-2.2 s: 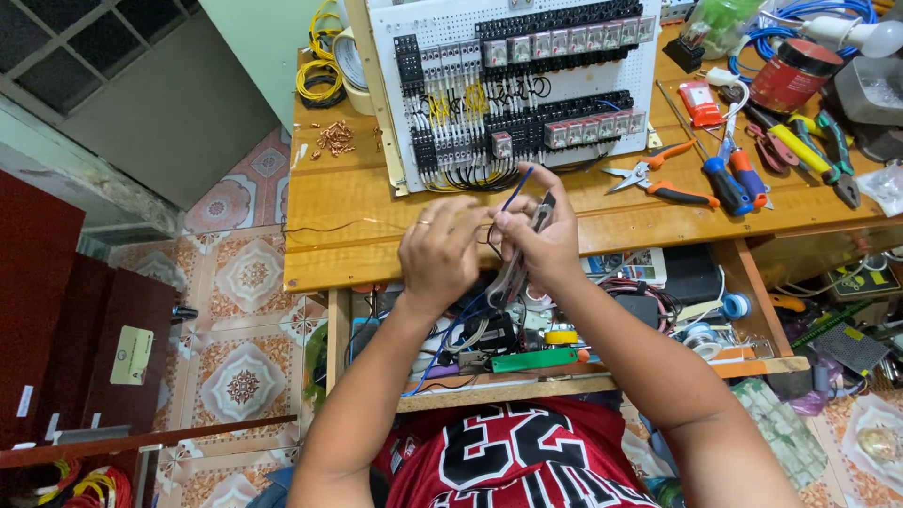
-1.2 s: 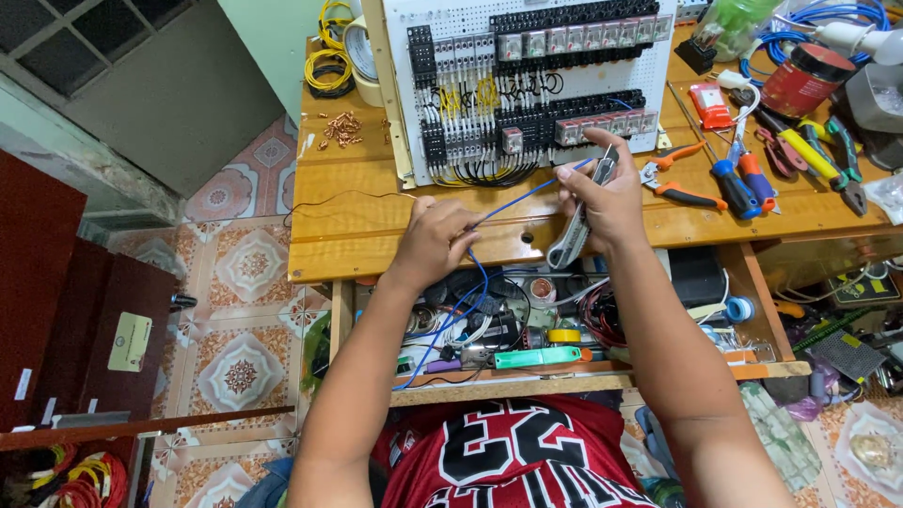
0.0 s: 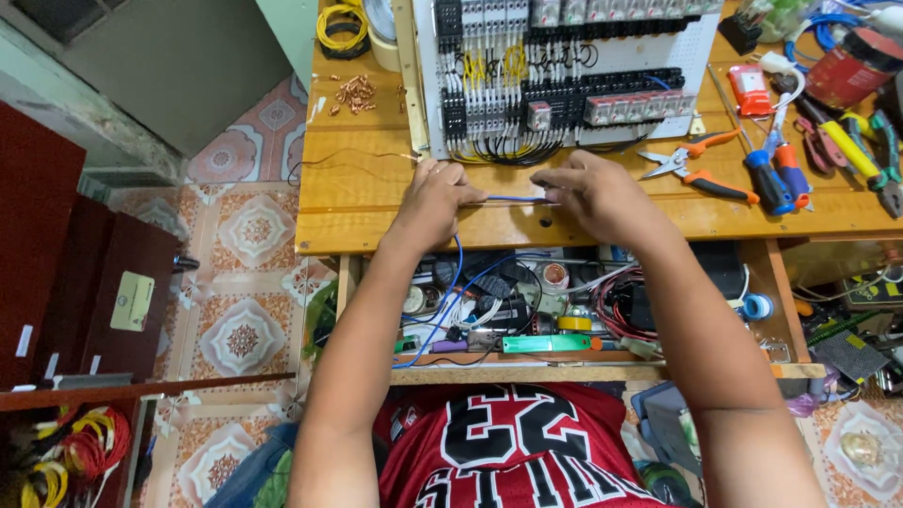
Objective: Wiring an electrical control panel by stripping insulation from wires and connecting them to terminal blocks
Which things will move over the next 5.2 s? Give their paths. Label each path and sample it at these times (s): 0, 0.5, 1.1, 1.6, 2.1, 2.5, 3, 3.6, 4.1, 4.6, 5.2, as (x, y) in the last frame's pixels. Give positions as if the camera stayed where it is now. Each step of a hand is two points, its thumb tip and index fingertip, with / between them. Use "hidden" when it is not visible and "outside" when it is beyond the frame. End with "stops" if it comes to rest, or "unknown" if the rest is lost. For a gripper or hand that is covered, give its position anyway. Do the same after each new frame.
blue insulated wire with bare copper end: (460, 251) (455, 252) (456, 259) (445, 264) (427, 271) (425, 274) (425, 275) (422, 271) (423, 272) (434, 277) (441, 280)
silver utility knife: (576, 200) (535, 189) (540, 200) (556, 205) (549, 204) (546, 201) (543, 200) (560, 193) (564, 203) (554, 197) (553, 196)
left hand: (452, 202)/(482, 201) (459, 201)/(479, 179) (462, 208)/(480, 184) (461, 213)/(467, 207) (461, 201)/(463, 205) (461, 199)/(462, 203) (461, 199)/(462, 206) (459, 199)/(463, 204) (459, 201)/(464, 203) (459, 205)/(460, 187) (462, 199)/(469, 203)
right hand: (550, 193)/(539, 180) (524, 196)/(520, 186) (492, 204)/(499, 198) (495, 215)/(499, 209) (482, 208)/(486, 207) (483, 212)/(481, 208) (481, 212)/(472, 207) (486, 212)/(475, 206) (486, 210)/(478, 204) (482, 209)/(490, 210) (484, 205)/(489, 211)

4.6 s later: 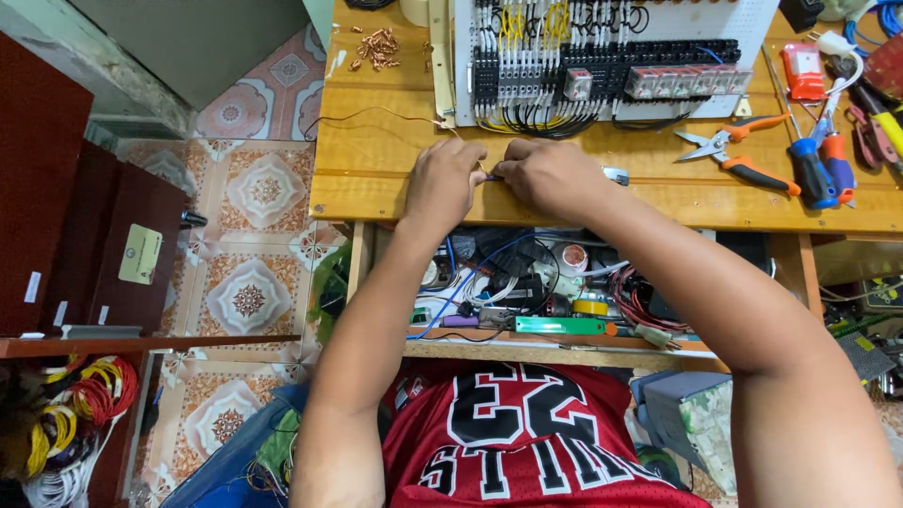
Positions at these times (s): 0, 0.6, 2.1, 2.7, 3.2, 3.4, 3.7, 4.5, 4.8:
silver utility knife: (586, 175) (584, 175) (601, 167) (611, 171) (617, 177) (619, 179) (621, 177) (632, 174) (639, 173)
left hand: (482, 177)/(484, 158) (486, 171)/(493, 176) stops
right hand: (507, 184)/(515, 185) (510, 179)/(514, 186) (520, 176)/(524, 179) (529, 180)/(534, 179) (535, 184)/(541, 182) (537, 184)/(544, 183) (538, 183)/(543, 182) (552, 184)/(555, 181) (557, 184)/(561, 184)

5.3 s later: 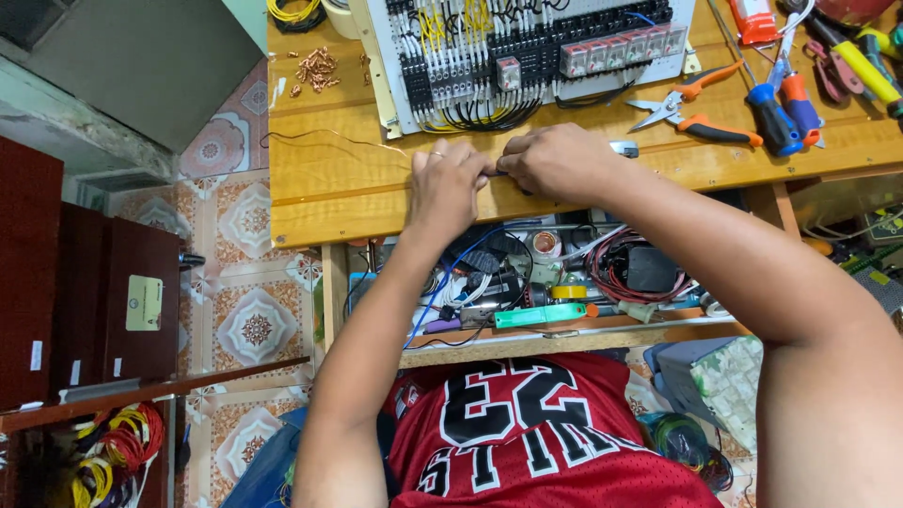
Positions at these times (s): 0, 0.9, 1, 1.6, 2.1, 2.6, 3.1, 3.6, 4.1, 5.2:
blue insulated wire with bare copper end: (463, 254) (460, 256) (458, 255) (460, 256) (420, 207) (420, 206) (422, 204) (443, 160) (428, 255) (435, 212)
silver utility knife: (593, 152) (598, 156) (598, 155) (611, 160) (606, 160) (611, 162) (644, 168) (686, 137) (661, 159) (661, 159)
left hand: (484, 178)/(487, 177) (488, 169)/(488, 177) (487, 169)/(488, 177) (492, 170)/(493, 175) (490, 170)/(499, 175) (489, 171)/(501, 175) (495, 170)/(501, 173) (445, 169)/(432, 169) (472, 147)/(466, 143) (417, 141)/(433, 150)
right hand: (514, 176)/(515, 175) (523, 180)/(510, 175) (523, 178)/(512, 173) (530, 178)/(523, 172) (524, 178)/(529, 177) (530, 179)/(520, 173) (570, 166)/(564, 161) (600, 134)/(600, 127) (447, 201)/(438, 177) (441, 213)/(447, 236)

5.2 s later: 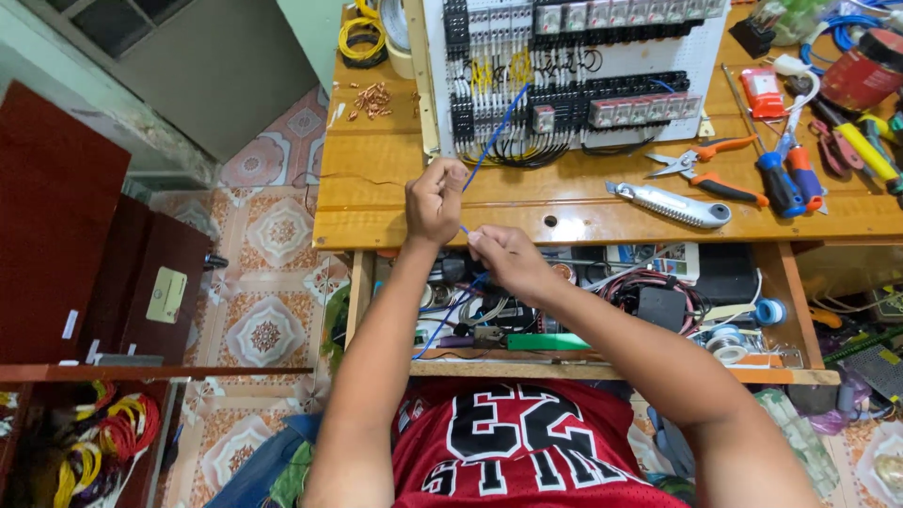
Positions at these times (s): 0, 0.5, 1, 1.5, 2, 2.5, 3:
blue insulated wire with bare copper end: (464, 230) (481, 263) (491, 287) (498, 287) (501, 249) (501, 219) (496, 246)
left hand: (458, 165)/(469, 175) (418, 154)/(433, 162) (435, 156)/(438, 165) (440, 166)/(446, 174) (441, 156)/(440, 167) (440, 166)/(436, 178) (429, 164)/(428, 174)
right hand: (469, 233)/(471, 254) (513, 307)/(525, 325) (552, 371)/(564, 400) (591, 416)/(607, 441) (616, 310)/(623, 279) (487, 224)/(474, 244) (468, 237)/(485, 272)

